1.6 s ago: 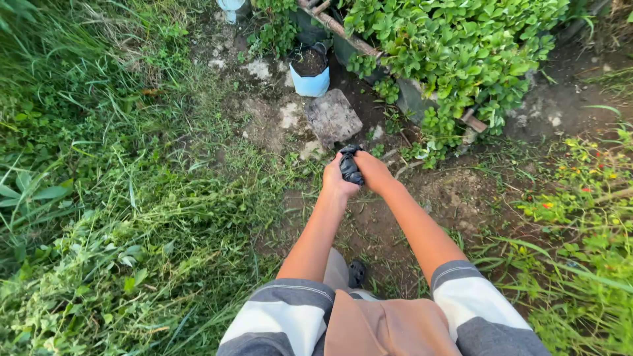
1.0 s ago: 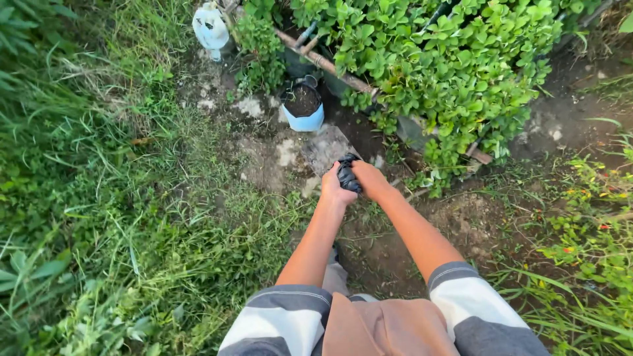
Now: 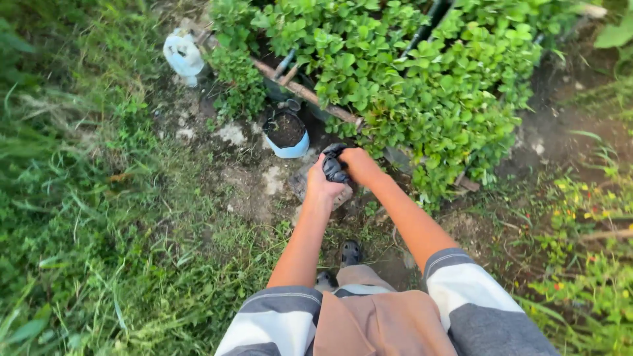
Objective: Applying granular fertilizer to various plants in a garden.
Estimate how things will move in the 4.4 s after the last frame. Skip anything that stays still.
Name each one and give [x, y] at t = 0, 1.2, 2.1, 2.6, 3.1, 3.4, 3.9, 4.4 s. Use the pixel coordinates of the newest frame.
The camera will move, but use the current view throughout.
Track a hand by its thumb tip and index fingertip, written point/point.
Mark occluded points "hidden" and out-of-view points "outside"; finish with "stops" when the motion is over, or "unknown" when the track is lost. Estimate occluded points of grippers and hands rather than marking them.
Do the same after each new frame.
black plastic bag of blue fertilizer: [334, 165] [232, 124] [233, 74] [243, 56] [247, 58] [246, 59] [247, 51] [241, 38]
left hand: [322, 152]/[327, 159] [217, 115]/[226, 113] [220, 68]/[228, 64] [230, 52]/[238, 49] [235, 55]/[244, 55] [235, 56]/[244, 57] [235, 48]/[244, 50] [229, 35]/[238, 34]
right hand: [345, 170]/[340, 163] [232, 110]/[230, 109] [235, 57]/[234, 55] [249, 36]/[248, 37] [280, 59]/[281, 57] [280, 54]/[283, 50] [282, 57]/[286, 56] [260, 23]/[257, 24]

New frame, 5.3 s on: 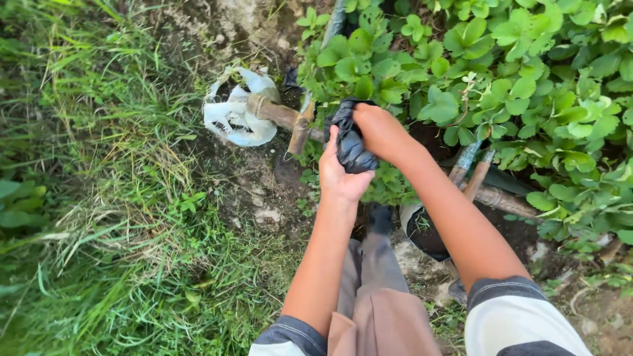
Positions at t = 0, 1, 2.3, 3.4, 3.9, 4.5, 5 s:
black plastic bag of blue fertilizer: [352, 138] [400, 62] [398, 41] outside [451, 16] [463, 9] [460, 15]
handful of blue fertilizer granules: hidden [462, 16] outside outside hidden hidden hidden
left hand: [333, 126]/[350, 121] [364, 64]/[383, 51] [361, 45]/[381, 29] outside [418, 13]/[441, 5] [429, 4]/outside [428, 10]/[451, 1]
right hand: [364, 133]/[354, 124] outside/[456, 2] outside outside [482, 4]/[479, 1] outside outside

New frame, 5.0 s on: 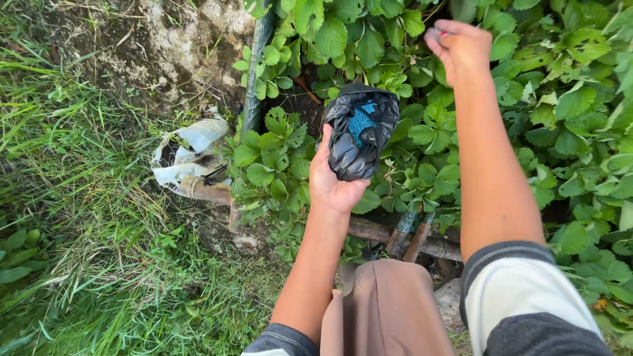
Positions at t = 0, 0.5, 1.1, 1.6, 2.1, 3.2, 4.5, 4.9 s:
black plastic bag of blue fertilizer: [359, 131] [364, 148] [376, 166] [383, 174] [392, 176] [388, 216] [344, 266] [377, 279]
left hand: [326, 125]/[348, 117] [338, 135]/[360, 133] [357, 152]/[372, 154] [362, 159]/[381, 161] [365, 159]/[389, 161] [353, 203]/[378, 202] [324, 255]/[338, 259] [363, 264]/[380, 268]
right hand: [442, 39]/[437, 23] [374, 147]/[373, 131] [389, 153]/[385, 145] [394, 172]/[396, 160] [435, 156]/[425, 144] [450, 172]/[449, 161] [397, 216]/[394, 202] [390, 282]/[393, 273]

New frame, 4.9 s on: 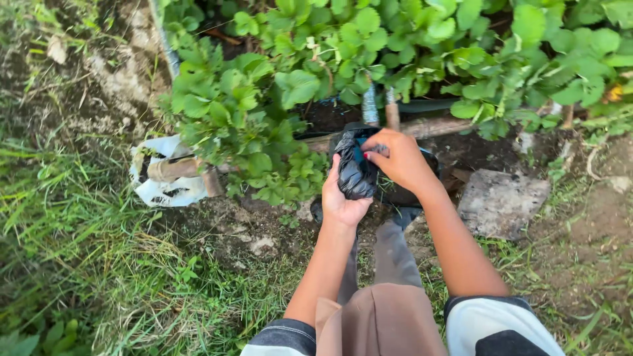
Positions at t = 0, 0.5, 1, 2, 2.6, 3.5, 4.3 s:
black plastic bag of blue fertilizer: [356, 163] [399, 139] [434, 116] [446, 106] [442, 108] [433, 101] [439, 64]
left hand: [335, 155]/[353, 150] [383, 133]/[393, 134] [408, 114]/[424, 105] [416, 114]/[433, 103] [412, 115]/[429, 102] [403, 109]/[420, 95] [411, 62]/[432, 51]
right hand: [368, 157]/[366, 146] [407, 130]/[402, 123] [463, 95]/[457, 85] [463, 74]/[455, 72] [482, 57]/[480, 49] [492, 0]/outside [478, 4]/[473, 0]

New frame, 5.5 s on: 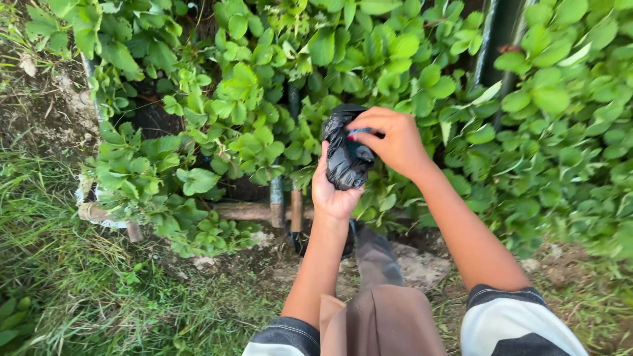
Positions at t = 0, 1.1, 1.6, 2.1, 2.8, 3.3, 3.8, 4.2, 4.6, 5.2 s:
black plastic bag of blue fertilizer: [346, 148] [377, 88] [386, 62] [416, 21] [449, 64] [430, 125] [411, 168] [421, 168] [483, 122] [544, 38]
left hand: [323, 144]/[339, 138] [347, 87]/[366, 76] [355, 63]/[376, 51] [380, 22]/[399, 16] [425, 51]/[440, 54] [411, 109]/[425, 112] [395, 150]/[404, 158] [403, 151]/[418, 156] [464, 107]/[485, 104] [511, 29]/[533, 22]

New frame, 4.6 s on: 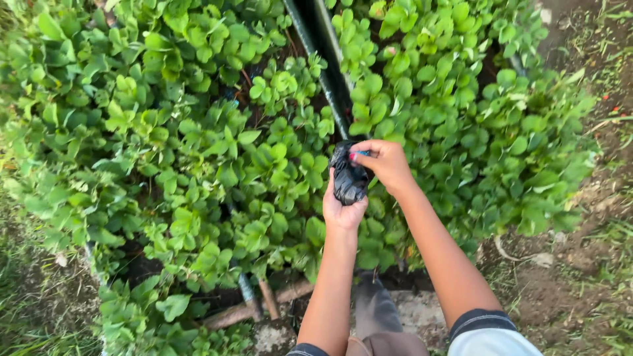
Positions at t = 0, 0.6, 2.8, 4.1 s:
black plastic bag of blue fertilizer: [349, 173] [354, 107] [340, 104] [375, 160]
left hand: [331, 168]/[340, 162] [331, 111]/[339, 102] [320, 106]/[332, 98] [358, 155]/[369, 154]
right hand: [354, 159]/[352, 151] [402, 34]/[391, 35] [374, 32]/[369, 29] [386, 158]/[384, 150]

